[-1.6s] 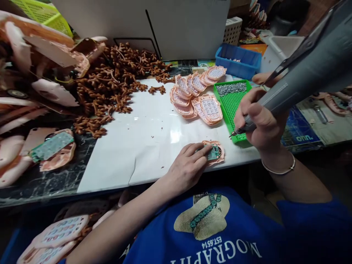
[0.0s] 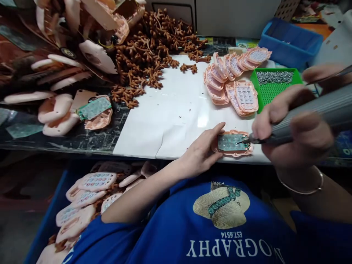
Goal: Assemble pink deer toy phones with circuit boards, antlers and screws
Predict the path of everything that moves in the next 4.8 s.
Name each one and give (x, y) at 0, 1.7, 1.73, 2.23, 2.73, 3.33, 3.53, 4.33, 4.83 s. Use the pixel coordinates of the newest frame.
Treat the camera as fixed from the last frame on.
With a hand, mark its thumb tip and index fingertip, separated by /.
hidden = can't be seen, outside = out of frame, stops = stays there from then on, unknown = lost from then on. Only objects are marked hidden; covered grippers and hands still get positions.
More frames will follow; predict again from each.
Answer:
grey electric screwdriver: (313, 116) outside outside hidden hidden outside stops
pink toy phone shell with circuit board: (233, 143) (233, 143) (233, 143) (233, 143) (233, 143) (233, 143) (233, 143) (216, 138) (216, 138)
brown antler piece: (189, 68) (189, 68) (189, 68) (189, 66) (192, 74) (225, 122) (228, 121) (234, 139) (233, 138)
left hand: (221, 154)/(228, 123) (206, 148)/(207, 119) (203, 148)/(205, 119) (184, 70)/(189, 67) (195, 79)/(200, 77) (234, 132)/(231, 102) (233, 130)/(227, 99) (216, 149)/(221, 136) (216, 149)/(221, 136)
right hand: (273, 123)/(289, 84) (350, 77)/outside outside unknown

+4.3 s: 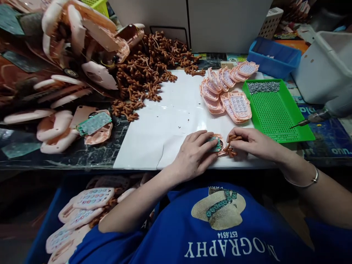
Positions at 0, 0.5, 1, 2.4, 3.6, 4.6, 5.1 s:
pink toy phone shell with circuit board: (215, 145) (214, 145) (215, 144) (216, 146) (226, 89) (243, 61) (244, 56)
brown antler piece: (232, 145) (229, 144) (227, 144) (228, 145) (219, 59) hidden hidden
pink toy phone back cover: hidden hidden hidden hidden (228, 87) (245, 59) (244, 55)
left hand: (216, 156)/(219, 143) (216, 156)/(219, 143) (216, 156)/(219, 143) (216, 157)/(219, 144) (210, 97)/(220, 84) (211, 102)/(220, 108) (210, 101)/(215, 105)
right hand: (229, 143)/(229, 145) (226, 143)/(224, 142) (225, 143)/(223, 142) (225, 141)/(225, 141) (220, 97)/(229, 76) (237, 64)/(253, 55) (236, 66)/(254, 49)

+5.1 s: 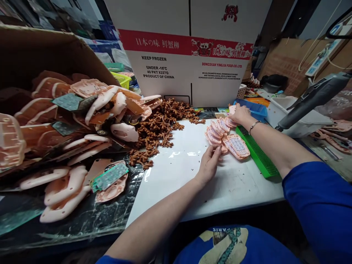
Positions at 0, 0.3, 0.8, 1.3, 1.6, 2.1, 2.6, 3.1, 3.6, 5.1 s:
pink toy phone shell with circuit board: (233, 111) (229, 115) (236, 171) (243, 177) (242, 178) (238, 179) (239, 180) (239, 188) (233, 187) (237, 182)
brown antler piece: hidden (223, 103) (225, 157) (226, 165) (224, 166) (221, 169) (224, 172) (227, 188) (219, 186) (225, 172)
pink toy phone back cover: (233, 109) (230, 113) (242, 168) (243, 176) (241, 178) (237, 179) (239, 180) (239, 188) (233, 185) (236, 180)
left hand: (223, 146)/(223, 147) (219, 141)/(220, 139) (238, 178)/(235, 158) (248, 192)/(239, 167) (247, 194)/(237, 165) (245, 196)/(231, 160) (246, 202)/(230, 161) (250, 214)/(235, 165) (237, 191)/(229, 172) (235, 181)/(229, 170)
right hand: (229, 116)/(238, 106) (228, 121)/(229, 106) (244, 185)/(236, 153) (247, 192)/(237, 163) (247, 194)/(237, 164) (244, 194)/(234, 166) (244, 196)/(239, 169) (244, 198)/(245, 182) (240, 194)/(240, 177) (236, 177)/(233, 172)

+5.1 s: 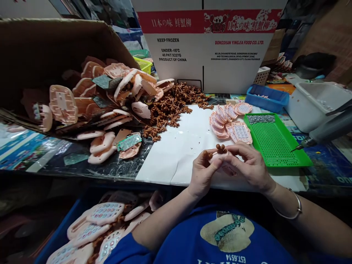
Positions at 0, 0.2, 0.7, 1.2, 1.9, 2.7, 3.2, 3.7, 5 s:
pink toy phone shell with circuit board: (223, 162) (221, 162) (220, 163) (209, 163) (209, 167) (213, 193) (224, 199) (220, 184) (213, 160)
brown antler piece: (214, 152) (213, 150) (212, 150) (193, 148) (198, 153) (217, 172) (232, 186) (224, 174) (208, 146)
pink toy phone back cover: (223, 161) (221, 160) (219, 161) (209, 162) (209, 167) (213, 193) (223, 198) (220, 184) (213, 160)
left hand: (221, 160)/(219, 151) (224, 162)/(222, 149) (221, 161)/(219, 151) (203, 156)/(205, 147) (215, 167)/(211, 156) (227, 193)/(223, 183) (233, 206)/(228, 206) (221, 191)/(223, 181) (215, 164)/(213, 152)
right hand: (223, 157)/(222, 153) (225, 156)/(222, 148) (223, 156)/(221, 151) (217, 172)/(217, 162) (221, 168)/(223, 158) (219, 181)/(217, 175) (226, 195)/(228, 193) (234, 182)/(230, 167) (223, 161)/(219, 155)

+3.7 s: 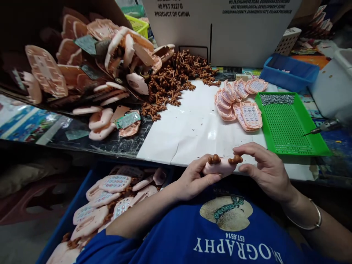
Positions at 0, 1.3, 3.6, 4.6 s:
grey electric screwdriver: (338, 122) (338, 122) (338, 122) outside
pink toy phone shell with circuit board: (220, 169) (215, 144) (213, 148) (259, 162)
brown antler piece: (225, 159) (209, 128) (228, 140) (266, 139)
pink toy phone back cover: (220, 169) (215, 144) (215, 146) (259, 162)
left hand: (221, 176)/(223, 166) (216, 148)/(214, 135) (224, 151)/(220, 134) (274, 152)/(264, 147)
right hand: (236, 168)/(232, 152) (225, 146)/(222, 139) unknown

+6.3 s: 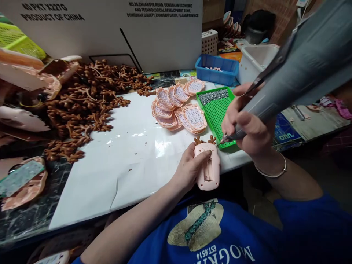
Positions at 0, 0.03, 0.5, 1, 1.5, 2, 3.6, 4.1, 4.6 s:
grey electric screwdriver: (297, 73) (299, 74) (282, 78) (286, 73) (248, 88) (257, 86) (262, 111) (266, 92) (283, 78)
pink toy phone shell with circuit board: (207, 166) (208, 166) (208, 166) (209, 163) (208, 164) (207, 164) (191, 153) stops
brown antler piece: (205, 140) (205, 140) (206, 140) (203, 139) (196, 140) (196, 139) (174, 135) (178, 135) (179, 132)
pink toy phone back cover: (207, 166) (208, 166) (208, 166) (209, 163) (208, 164) (207, 164) (191, 153) stops
left hand: (214, 149)/(208, 143) (214, 150)/(208, 143) (214, 149)/(208, 144) (213, 156)/(208, 143) (213, 157)/(208, 143) (213, 156)/(209, 144) (195, 153)/(196, 143) stops
right hand: (232, 115)/(235, 94) (234, 112)/(238, 92) (229, 112)/(234, 100) (237, 103)/(244, 87) (194, 127)/(201, 103) (193, 133)/(198, 123) (209, 148)/(214, 119) (209, 145)/(208, 126) (236, 108)/(242, 97)

